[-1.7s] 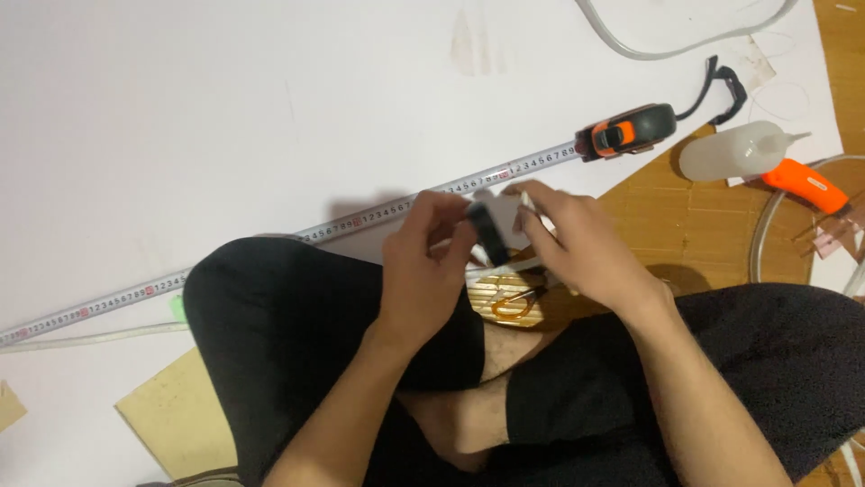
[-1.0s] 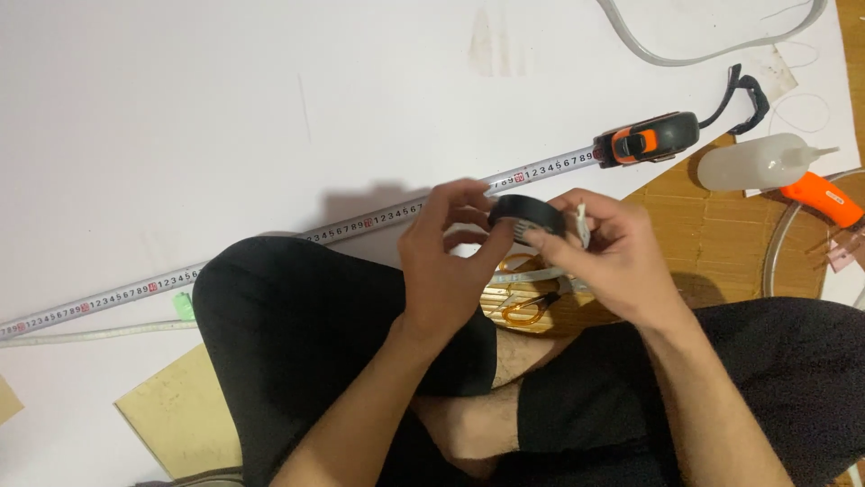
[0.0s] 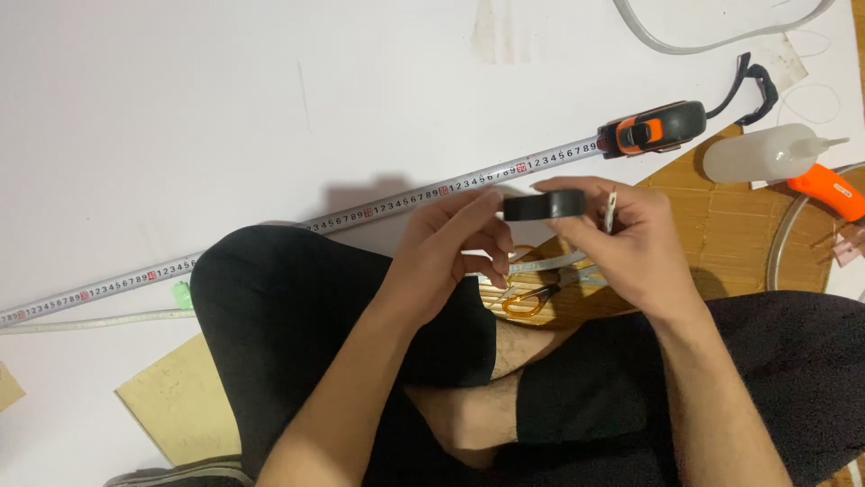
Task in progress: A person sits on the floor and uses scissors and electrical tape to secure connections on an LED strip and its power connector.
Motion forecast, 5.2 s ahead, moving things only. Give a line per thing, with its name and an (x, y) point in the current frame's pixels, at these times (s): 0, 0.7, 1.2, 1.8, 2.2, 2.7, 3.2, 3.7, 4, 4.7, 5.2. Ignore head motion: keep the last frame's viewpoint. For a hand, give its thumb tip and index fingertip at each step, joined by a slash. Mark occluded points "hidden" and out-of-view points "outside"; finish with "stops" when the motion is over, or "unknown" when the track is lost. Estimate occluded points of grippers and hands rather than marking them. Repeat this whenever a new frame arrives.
black electrical tape roll: (543, 206) (587, 216) (564, 233) (543, 231) (544, 237) (541, 238) (547, 238) (567, 198) (553, 205) (541, 206) (543, 203)
white LED strip with connector: (610, 214) (625, 222) (598, 242) (594, 239) (599, 243) (599, 233) (598, 238) (628, 230) (609, 239) (590, 242) (591, 239)
left hand: (490, 197)/(519, 208) (522, 238)/(526, 217) (548, 284)/(549, 258) (534, 282)/(549, 249) (532, 292)/(546, 257) (512, 238)/(544, 224) (533, 283)/(554, 245) (534, 239)/(529, 218) (517, 232)/(528, 216) (499, 232)/(513, 205) (501, 230)/(512, 200)
right hand: (551, 228)/(543, 188) (565, 198)/(580, 270) (549, 234)/(550, 280) (541, 235)/(521, 230) (543, 246)/(554, 278) (532, 228)/(532, 246) (536, 229)/(530, 250) (586, 180)/(568, 207) (578, 193)/(567, 196) (565, 194)/(568, 188) (567, 192)/(569, 185)

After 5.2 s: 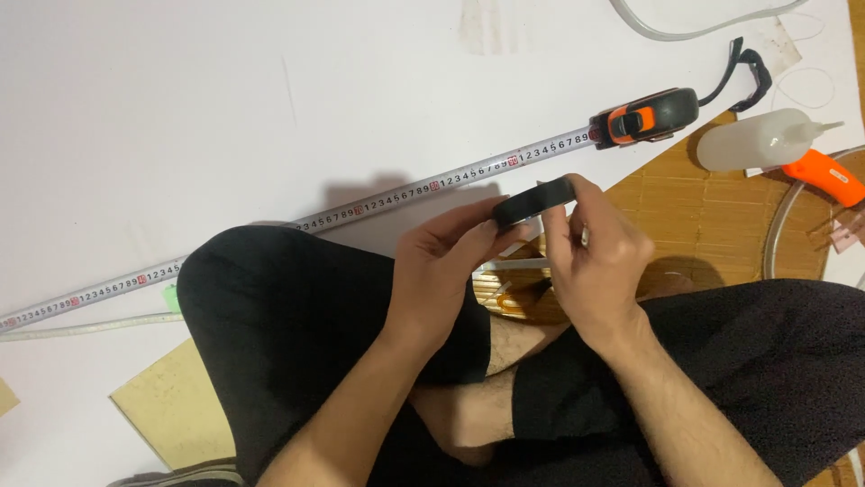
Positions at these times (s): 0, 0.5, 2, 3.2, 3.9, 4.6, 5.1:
black electrical tape roll: (534, 202) (532, 202) (553, 203) (545, 253) (524, 230) (517, 225) (516, 228)
white LED strip with connector: (584, 237) (582, 238) (614, 237) (616, 276) (590, 268) (583, 265) (578, 266)
left hand: (492, 230)/(503, 199) (495, 223)/(494, 195) (522, 268)/(510, 191) (525, 292)/(538, 250) (517, 270)/(526, 244) (500, 257)/(497, 212) (482, 258)/(495, 226)
right hand: (559, 189)/(560, 182) (557, 192)/(561, 182) (565, 200)/(555, 197) (546, 315)/(579, 300) (530, 282)/(576, 293) (520, 277)/(551, 287) (513, 276)/(514, 269)

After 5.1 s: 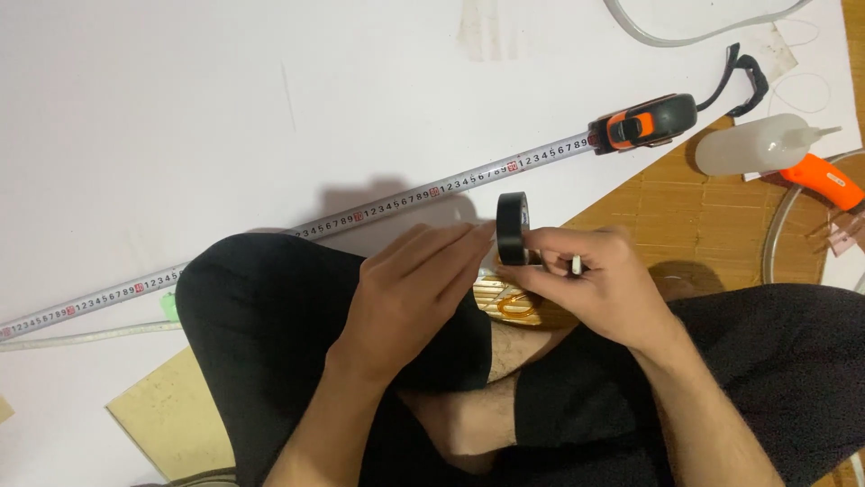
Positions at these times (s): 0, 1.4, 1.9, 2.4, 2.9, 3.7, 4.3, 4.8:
black electrical tape roll: (512, 229) (507, 234) (505, 238) (506, 240) (509, 238) (507, 243) (500, 250) (499, 254)
white LED strip with connector: (574, 266) (558, 263) (563, 263) (559, 263) (566, 262) (568, 264) (556, 269) (563, 271)
left hand: (478, 260)/(492, 228) (477, 232)/(482, 226) (472, 246)/(485, 225) (469, 242)/(485, 226) (483, 238)/(483, 227) (487, 245)/(488, 200) (471, 234)/(477, 240) (470, 237)/(474, 252)
right hand: (510, 278)/(511, 270) (504, 276)/(498, 253) (511, 278)/(501, 261) (508, 279)/(500, 260) (511, 280)/(504, 260) (521, 287)/(511, 272) (507, 294)/(501, 277) (512, 296)/(504, 284)

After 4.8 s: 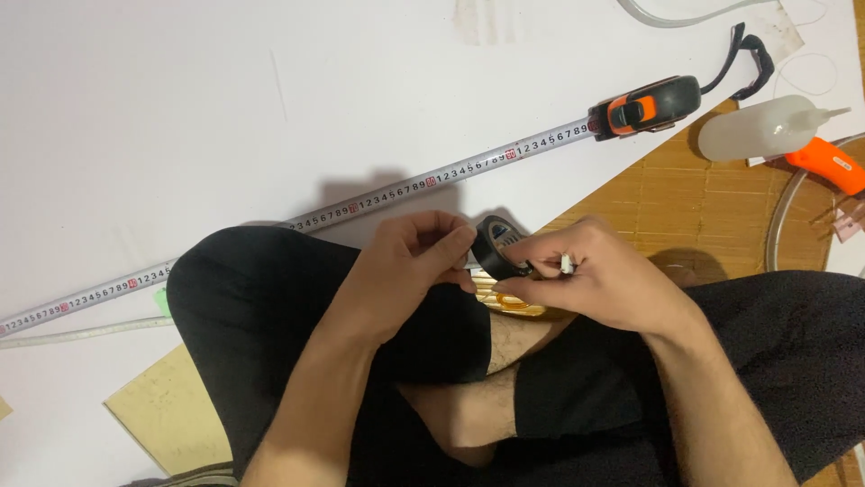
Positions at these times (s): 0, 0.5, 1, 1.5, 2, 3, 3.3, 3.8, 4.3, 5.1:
black electrical tape roll: (500, 248) (505, 245) (505, 249) (501, 247) (500, 255) (514, 229) (508, 243) (459, 215) (457, 243) (464, 235)
white LED strip with connector: (566, 265) (583, 261) (569, 263) (574, 262) (585, 271) (595, 264) (563, 281) (569, 259) (540, 235) (567, 219)
left hand: (469, 231)/(474, 245) (473, 221)/(481, 225) (479, 240)/(477, 246) (472, 224)/(476, 234) (464, 214)/(473, 229) (457, 192)/(477, 216) (500, 221)/(518, 204) (476, 213)/(480, 179) (478, 244)/(483, 229) (501, 236)/(494, 195)
right hand: (513, 291)/(505, 278) (526, 290)/(524, 287) (520, 292)/(515, 290) (519, 290)/(538, 298) (521, 297)/(566, 311) (527, 277)/(514, 247) (511, 295)/(505, 266) (502, 275)/(499, 218) (506, 254)/(533, 254) (507, 230)/(506, 227)

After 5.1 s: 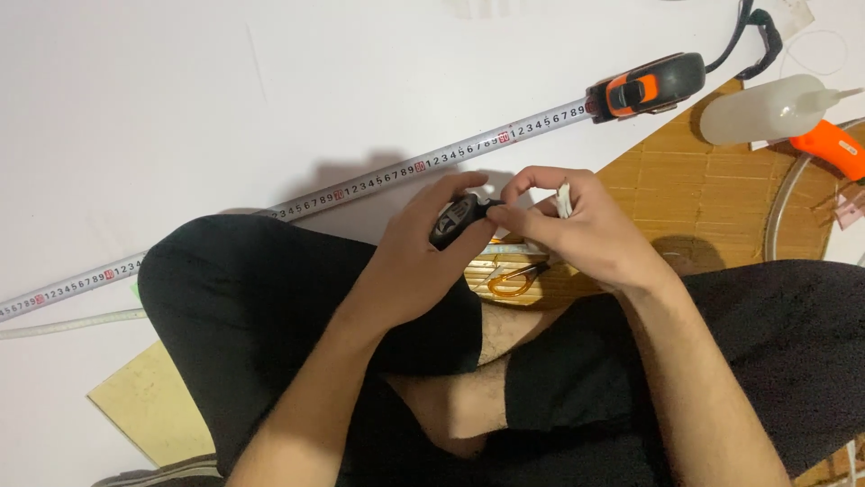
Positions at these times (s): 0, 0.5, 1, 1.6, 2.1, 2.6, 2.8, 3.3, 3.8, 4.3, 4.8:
black electrical tape roll: (457, 221) (461, 228) (445, 213) (442, 210) (452, 215) stops
white LED strip with connector: (564, 203) (571, 200) (548, 199) (525, 205) (509, 198) (501, 198) (498, 197) (491, 199) (495, 196) stops
left hand: (494, 221)/(488, 178) (495, 229)/(495, 206) (470, 202)/(483, 195) (467, 194)/(481, 184) (484, 210)/(493, 188) (484, 208)/(493, 178) (480, 208)/(491, 181) (483, 217)/(494, 192) (480, 214)/(491, 190) (485, 216)/(495, 192) (486, 216)/(497, 197)
right hand: (502, 215)/(501, 212) (511, 220)/(506, 207) (508, 224)/(510, 198) (525, 216)/(506, 237) (520, 211)/(504, 228) (518, 208)/(503, 236) (513, 208)/(499, 228) (504, 219)/(493, 224) (508, 216)/(497, 221) stops

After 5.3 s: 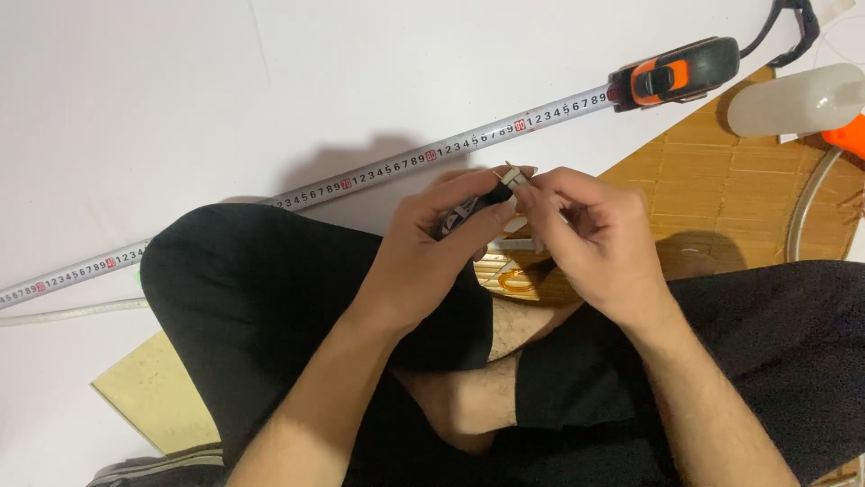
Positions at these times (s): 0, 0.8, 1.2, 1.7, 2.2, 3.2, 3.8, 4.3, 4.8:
black electrical tape roll: (465, 211) (470, 214) (479, 207) (480, 198) (468, 183) (480, 195) (486, 198) (482, 197) (481, 207)
white LED strip with connector: (515, 181) (527, 172) (536, 168) (535, 219) (507, 234) (505, 245) (506, 247) (503, 253) (508, 255)
left hand: (502, 218)/(508, 187) (508, 237)/(491, 174) (488, 228)/(481, 200) (496, 203)/(453, 233) (494, 160)/(441, 219) (518, 176)/(483, 225) (504, 173)/(495, 213) (500, 170)/(491, 207) (496, 163)/(490, 209)
right hand: (526, 203)/(524, 227) (534, 195)/(521, 183) (539, 190)/(530, 174) (516, 224)/(508, 213) (500, 250)/(487, 252) (492, 259)/(480, 258) (498, 262)/(485, 271) (490, 269)/(476, 268) (494, 273)/(470, 261)

